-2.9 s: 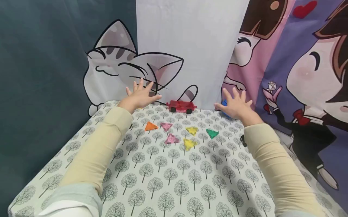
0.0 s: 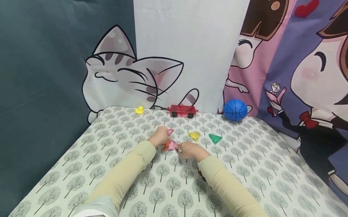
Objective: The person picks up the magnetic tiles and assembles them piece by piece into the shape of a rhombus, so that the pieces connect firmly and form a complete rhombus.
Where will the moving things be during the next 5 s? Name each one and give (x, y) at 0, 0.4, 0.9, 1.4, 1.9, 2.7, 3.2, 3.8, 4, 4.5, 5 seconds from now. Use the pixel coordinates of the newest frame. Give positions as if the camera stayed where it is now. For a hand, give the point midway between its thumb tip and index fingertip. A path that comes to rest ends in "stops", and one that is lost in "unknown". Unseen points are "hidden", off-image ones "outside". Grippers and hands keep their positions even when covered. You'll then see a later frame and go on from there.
pink triangle tile: (170, 131) (170, 131) (173, 131) (175, 131) (181, 134) (177, 134) (177, 142) (174, 142) (175, 142) (177, 144) (177, 144)
left hand: (167, 140) (168, 141) (170, 142) (168, 141) (169, 141) (169, 141) (168, 142) (168, 141) (167, 141) (169, 142) (179, 140)
right hand: (176, 150) (176, 141) (168, 138) (177, 137) (183, 139) (179, 133) (178, 142) (173, 143) (173, 140) (182, 139) (192, 139)

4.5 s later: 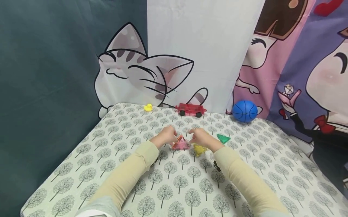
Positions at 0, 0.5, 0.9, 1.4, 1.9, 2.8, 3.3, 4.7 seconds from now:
yellow triangle tile: (202, 135) (201, 136) (201, 135) (201, 134) (203, 136) (209, 143) (204, 148) (205, 147)
left hand: (176, 140) (186, 139) (195, 147) (196, 150) (197, 151) (198, 148) (197, 150) (198, 152)
right hand: (189, 138) (199, 139) (201, 137) (202, 136) (204, 140) (212, 141) (203, 147) (225, 138)

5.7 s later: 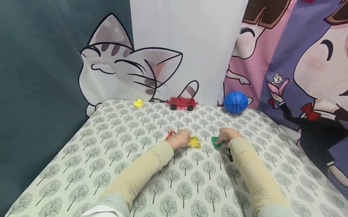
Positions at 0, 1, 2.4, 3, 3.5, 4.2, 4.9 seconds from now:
yellow triangle tile: (195, 140) (194, 140) (193, 140) (193, 139) (192, 139) (188, 139) (186, 137)
yellow triangle tile: (194, 143) (194, 143) (192, 144) (191, 143) (191, 143) (188, 143) (187, 142)
green triangle tile: (216, 142) (200, 142) (198, 140) (198, 140) (196, 137) (189, 135) (188, 133)
left hand: (189, 146) (188, 145) (184, 135) (171, 139) (172, 140) (177, 140) (179, 140)
right hand: (218, 142) (197, 137) (197, 139) (195, 142) (195, 140) (190, 138) (186, 137)

